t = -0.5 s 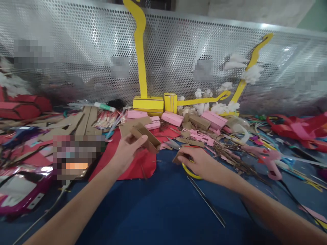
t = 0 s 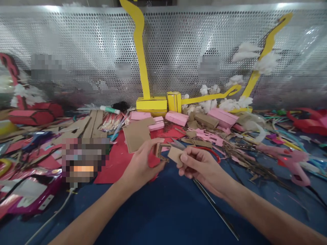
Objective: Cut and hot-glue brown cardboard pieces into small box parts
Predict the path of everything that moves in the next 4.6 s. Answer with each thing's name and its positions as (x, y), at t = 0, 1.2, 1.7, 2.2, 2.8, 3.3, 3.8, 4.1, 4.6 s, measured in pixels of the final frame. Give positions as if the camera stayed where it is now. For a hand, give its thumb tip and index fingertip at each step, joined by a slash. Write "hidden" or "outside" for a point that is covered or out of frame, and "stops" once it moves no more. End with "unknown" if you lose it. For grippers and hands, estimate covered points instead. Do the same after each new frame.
left hand: (163, 160)/(162, 141) (161, 163)/(168, 145) (161, 164)/(168, 145) (161, 164)/(168, 144) (162, 162)/(170, 141) stops
right hand: (181, 155)/(184, 162) (179, 160)/(186, 169) (179, 161)/(186, 171) (180, 159)/(186, 167) (181, 158)/(185, 167) (180, 158)/(184, 166) (178, 159)/(183, 169) (178, 159)/(184, 169) (180, 156)/(184, 166)

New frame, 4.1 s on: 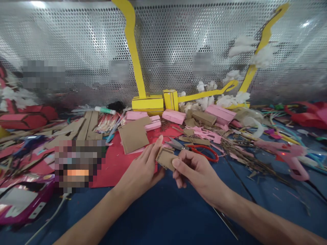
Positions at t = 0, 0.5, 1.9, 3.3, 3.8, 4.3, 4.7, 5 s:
open brown cardboard box: (161, 153) (161, 153) (161, 160) (158, 146) (144, 143) (140, 142) (146, 154) (150, 166)
small brown cardboard piece: (167, 159) (168, 158) (169, 162) (164, 146) (151, 147) (142, 147) (144, 171) (145, 187)
scissors with yellow and red handles: (189, 149) (189, 149) (189, 149) (189, 149) (192, 152) (196, 138) (186, 150) (185, 153)
left hand: (161, 165)/(165, 140) (164, 165)/(165, 141) (168, 172)/(169, 152) (160, 156)/(156, 140) (134, 137)/(141, 136) (132, 138)/(138, 133) (142, 139)/(150, 142) (151, 145)/(162, 152)
right hand: (173, 160)/(180, 169) (175, 156)/(180, 166) (175, 159)/(181, 166) (191, 150)/(192, 147) (203, 159)/(194, 150) (190, 146)/(195, 139) (184, 162)/(186, 144) (183, 166)/(185, 148)

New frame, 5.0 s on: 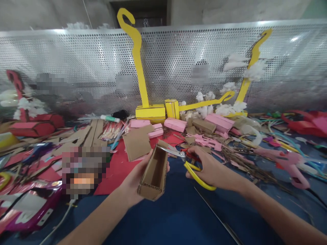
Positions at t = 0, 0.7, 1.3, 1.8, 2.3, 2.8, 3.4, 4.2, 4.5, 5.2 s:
open brown cardboard box: (154, 173) (156, 177) (160, 160) (154, 168) (155, 188) (154, 187) (148, 151) (148, 147) (145, 143) (149, 146)
small brown cardboard piece: (150, 193) (151, 198) (164, 169) (151, 186) (147, 216) (145, 213) (149, 155) (156, 151) hidden hidden
scissors with yellow and red handles: (188, 160) (188, 161) (190, 156) (192, 158) (187, 165) (186, 165) (191, 154) (191, 157) (190, 161) (190, 165)
left hand: (155, 152)/(166, 158) (158, 154)/(169, 164) (148, 150)/(157, 150) (152, 151)/(160, 155) (158, 158)/(168, 169) (157, 158)/(166, 165) (142, 148)/(148, 142) (137, 144)/(142, 141) (139, 142)/(140, 140) (145, 146)/(144, 141)
right hand: (186, 173)/(187, 155) (187, 173)/(196, 168) (187, 162)/(197, 160) (190, 164)/(194, 160) (183, 178)/(191, 168) (183, 177)/(193, 170) (186, 161)/(195, 159) (186, 163)/(194, 161) (185, 168)/(192, 167) (183, 174)/(195, 169)

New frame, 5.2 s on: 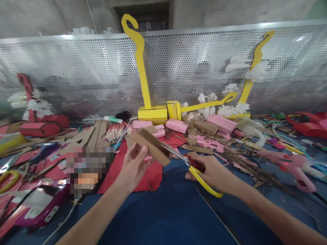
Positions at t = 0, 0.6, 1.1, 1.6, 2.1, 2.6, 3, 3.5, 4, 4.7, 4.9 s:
open brown cardboard box: (151, 146) (152, 146) (145, 142) (154, 148) (156, 150) (155, 152) (154, 145) (150, 144) (154, 145) stops
scissors with yellow and red handles: (191, 165) (193, 163) (196, 157) (189, 165) (191, 162) (193, 158) (192, 163) (194, 161) (189, 164) stops
left hand: (147, 147)/(146, 141) (147, 147)/(145, 141) (144, 144)/(139, 142) (153, 150)/(147, 142) (151, 148)/(147, 143) (149, 151)/(154, 148) (150, 153)/(152, 146) (151, 148)/(153, 145) (155, 152)/(156, 144) stops
right hand: (184, 174)/(196, 170) (185, 172)/(201, 170) (190, 161)/(196, 161) (184, 175)/(192, 166) (185, 169)/(197, 166) (188, 163)/(197, 162) (185, 169)/(192, 169) (190, 170)/(196, 163) (184, 176)/(191, 168) (187, 176)/(191, 164) (188, 179)/(191, 164)

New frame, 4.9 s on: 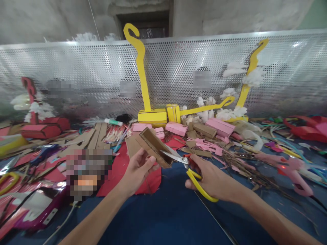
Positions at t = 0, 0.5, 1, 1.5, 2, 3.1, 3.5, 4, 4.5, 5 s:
open brown cardboard box: (154, 148) (155, 148) (154, 148) (154, 148) (155, 149) (155, 149) (159, 152) (158, 152) (159, 151) (161, 153)
left hand: (154, 157)/(155, 149) (154, 158)/(155, 151) (154, 157)/(155, 150) (153, 157)/(154, 151) (154, 159)/(155, 152) (154, 159)/(155, 152) (158, 162)/(159, 156) (157, 161)/(159, 155) (158, 162)/(158, 155) (159, 164)/(160, 155)
right hand: (186, 182)/(189, 167) (183, 179)/(193, 172) (182, 178)/(193, 173) (183, 174)/(198, 172) (183, 179)/(191, 169) (182, 178)/(192, 169) (182, 178)/(192, 170) (182, 176)/(196, 174) (181, 176)/(192, 170) (181, 176)/(194, 171)

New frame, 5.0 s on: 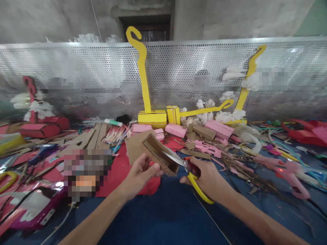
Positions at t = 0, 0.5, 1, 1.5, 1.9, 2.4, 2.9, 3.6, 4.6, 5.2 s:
open brown cardboard box: (160, 154) (160, 154) (162, 157) (160, 157) (160, 158) (162, 159) (162, 161) (160, 157) (161, 159) (162, 162)
scissors with yellow and red handles: (190, 169) (191, 169) (187, 169) (186, 172) (186, 172) (185, 169) (184, 172) stops
left hand: (159, 165)/(160, 156) (158, 164)/(160, 156) (161, 167)/(164, 156) (155, 167)/(159, 159) (156, 167)/(159, 158) (157, 169)/(160, 160) (157, 171)/(160, 162) (153, 163)/(157, 157) (154, 165)/(157, 157) (156, 169)/(160, 160)
right hand: (180, 177)/(193, 173) (181, 176)/(198, 175) (182, 178)/(188, 169) (187, 185)/(192, 178) (183, 183)/(191, 178) (182, 187)/(185, 168) (185, 187)/(189, 177) (183, 192)/(185, 171) (178, 187)/(187, 177) (182, 191)/(188, 176)

